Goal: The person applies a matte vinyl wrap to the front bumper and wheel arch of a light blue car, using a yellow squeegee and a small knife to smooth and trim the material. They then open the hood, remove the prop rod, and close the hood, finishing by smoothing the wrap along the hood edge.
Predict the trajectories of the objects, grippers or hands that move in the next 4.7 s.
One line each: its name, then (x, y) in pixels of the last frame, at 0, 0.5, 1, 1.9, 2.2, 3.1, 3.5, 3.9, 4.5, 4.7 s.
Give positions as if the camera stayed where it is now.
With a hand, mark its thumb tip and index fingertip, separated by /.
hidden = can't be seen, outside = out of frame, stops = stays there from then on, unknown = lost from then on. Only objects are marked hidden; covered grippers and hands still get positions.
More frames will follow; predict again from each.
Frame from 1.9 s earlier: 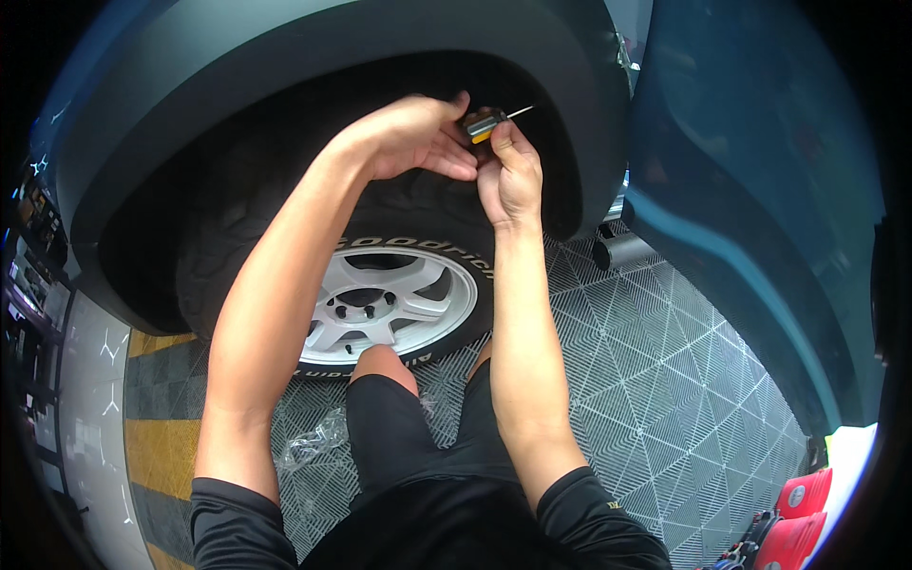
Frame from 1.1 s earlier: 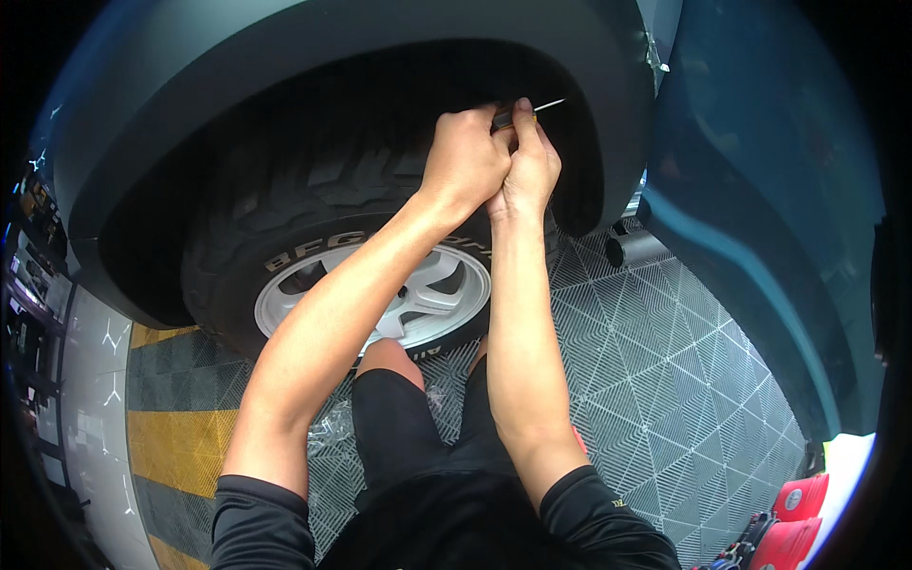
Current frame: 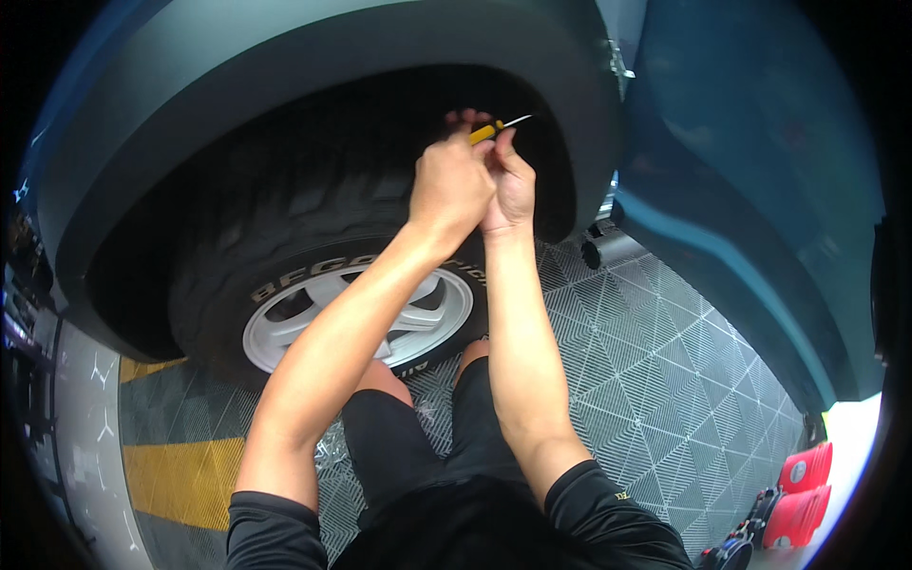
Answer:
yellow and black screwdriver: (489, 131) (584, 380) hidden hidden hidden hidden hidden hidden hidden hidden
long thin red-handled screwdriver: hidden (550, 399) (549, 423) hidden hidden hidden hidden hidden hidden hidden
right hand: (512, 123)/(482, 113) (569, 385)/(572, 385) (555, 446)/(554, 444) unknown

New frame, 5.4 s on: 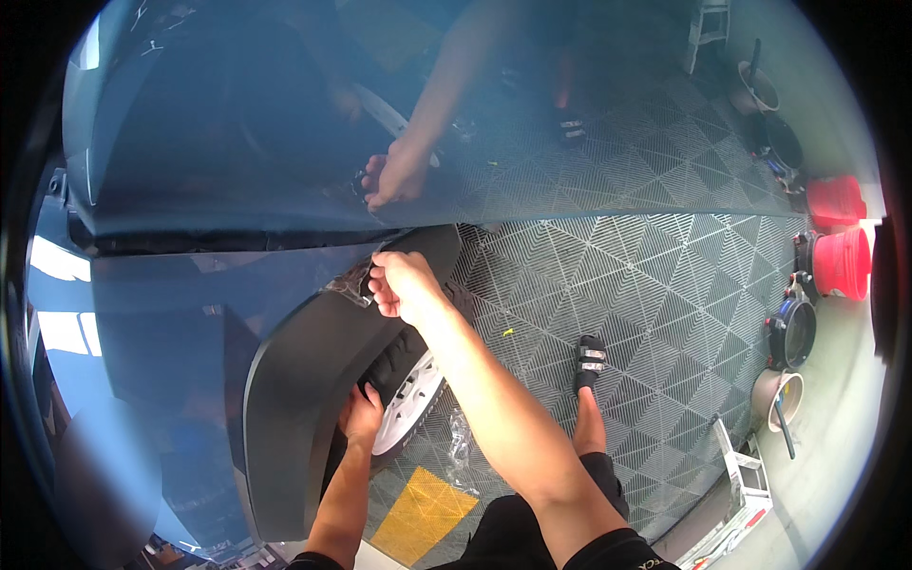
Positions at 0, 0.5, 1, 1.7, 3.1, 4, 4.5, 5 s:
strip of clear wrap film: (351, 285) (352, 282) (355, 280) (369, 271) (365, 276) (364, 273) (365, 276) (356, 285)
left hand: (368, 388)/(346, 372) (372, 386)/(348, 369) (366, 269)/(387, 290) (361, 260)/(376, 262) (364, 271)/(380, 276) (366, 275)/(378, 283) (366, 276)/(379, 285) (365, 276)/(380, 292)
right hand: (374, 249)/(374, 272) (373, 255)/(379, 272) (378, 254)/(378, 266) (386, 229)/(385, 247) (388, 234)/(389, 246) (398, 247)/(399, 255) (386, 233)/(396, 265) (371, 251)/(374, 271)

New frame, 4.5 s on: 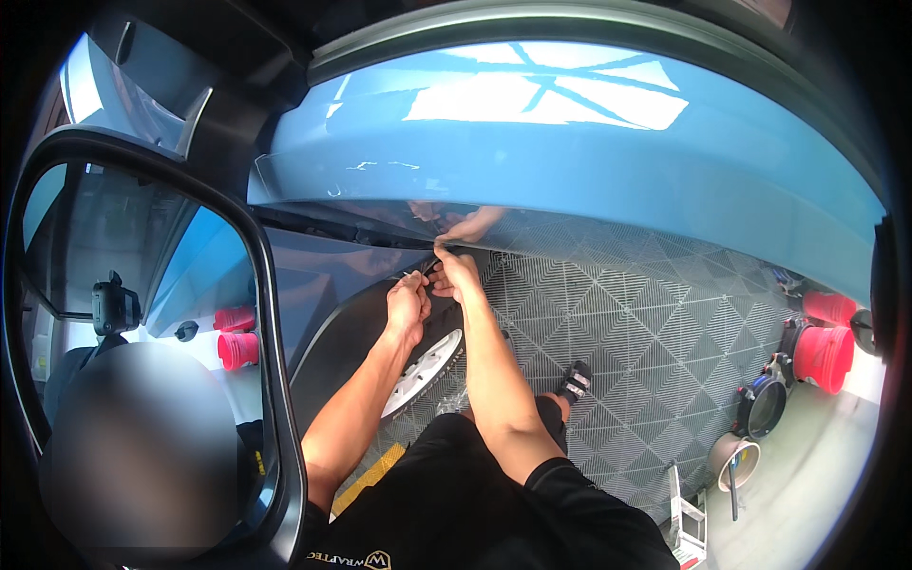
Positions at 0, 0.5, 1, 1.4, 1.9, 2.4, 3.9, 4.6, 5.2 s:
right hand: (436, 240)/(436, 266) (422, 252)/(421, 268) (427, 260)/(430, 273) (431, 262)/(430, 272) (436, 268)/(431, 278) (445, 247)/(442, 273) (441, 245)/(437, 263) (438, 259)/(430, 264) (439, 247)/(435, 253)

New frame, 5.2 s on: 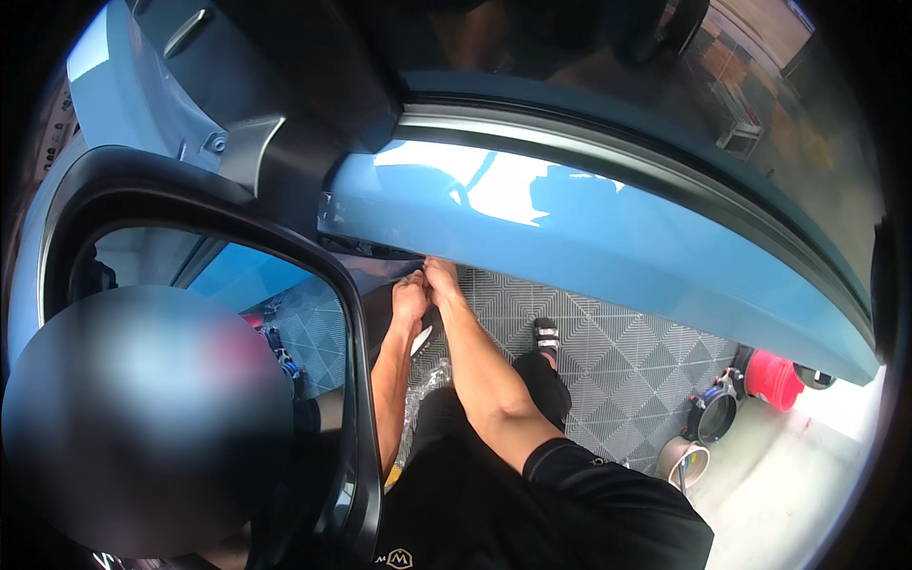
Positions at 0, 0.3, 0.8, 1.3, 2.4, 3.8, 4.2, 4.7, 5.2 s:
strip of clear wrap film: (420, 275) (423, 275) (428, 275) (432, 266) (424, 268) (428, 278) (411, 273) (402, 281) (405, 266)
left hand: (418, 271)/(424, 284) (420, 275)/(428, 287) (419, 271)/(428, 289) (431, 265)/(432, 281) (427, 264)/(437, 276) (439, 280)/(447, 285) (421, 273)/(432, 290) (411, 284)/(421, 296) (415, 352)/(419, 357)
right hand: (427, 249)/(423, 255) (435, 257)/(433, 270) (440, 264)/(437, 275) (444, 264)/(441, 273) (437, 255)/(437, 263) (439, 264)/(436, 265) (429, 272)/(427, 265) (397, 269)/(400, 272) (404, 269)/(409, 272)

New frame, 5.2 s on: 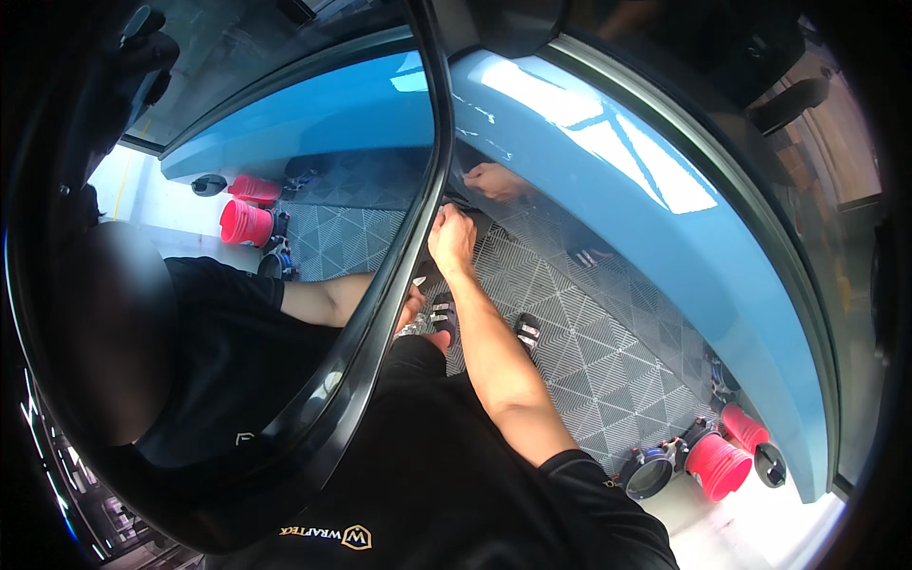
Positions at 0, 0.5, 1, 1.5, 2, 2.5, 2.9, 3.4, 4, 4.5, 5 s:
strip of clear wrap film: (442, 208) (432, 217) (430, 223) (419, 224) (414, 225) (384, 227) (361, 241) (386, 239) (346, 247) hidden hidden
left hand: (418, 298)/(419, 304) (414, 227)/(420, 243) (427, 216)/(440, 224) (414, 217)/(425, 236) (408, 219)/(416, 238) (383, 223)/(391, 244) (357, 239)/(367, 262) (391, 240)/(393, 267) (336, 257)/(337, 288) (290, 289)/(292, 315) (327, 246)/(347, 250)
right hand: (440, 212)/(443, 217) (433, 222)/(432, 229) (435, 235)/(433, 225) (465, 249)/(462, 245) (425, 232)/(426, 216) (393, 243)/(393, 228) (368, 256)/(373, 246) (395, 230)/(398, 221) (365, 243)/(366, 235) (297, 288)/(297, 279) (338, 295)/(328, 287)

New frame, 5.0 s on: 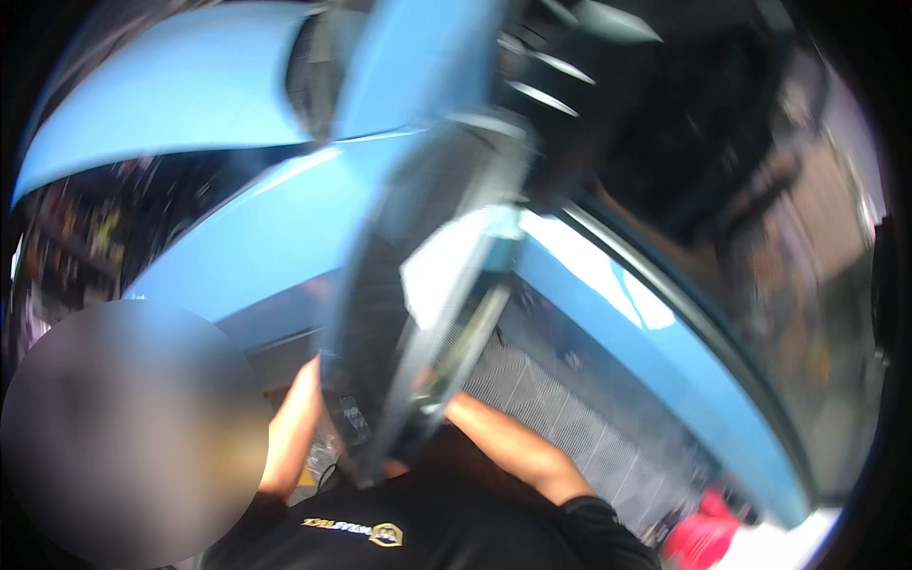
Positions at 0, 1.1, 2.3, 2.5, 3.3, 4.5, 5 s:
strip of clear wrap film: hidden (340, 359) (345, 382) (330, 387) (336, 372) (326, 385) (294, 395)
left hand: (364, 316)/(379, 323) (341, 335)/(346, 343) (341, 350)/(348, 364) (331, 357)/(339, 374) (344, 326)/(355, 334) (341, 327)/(361, 338) (292, 345)/(299, 358)
right hand: (370, 355)/(364, 347) (358, 321)/(353, 330) (369, 317)/(367, 321) (356, 322)/(354, 328) (337, 348)/(335, 355) (327, 355)/(322, 369) (344, 344)/(342, 350)

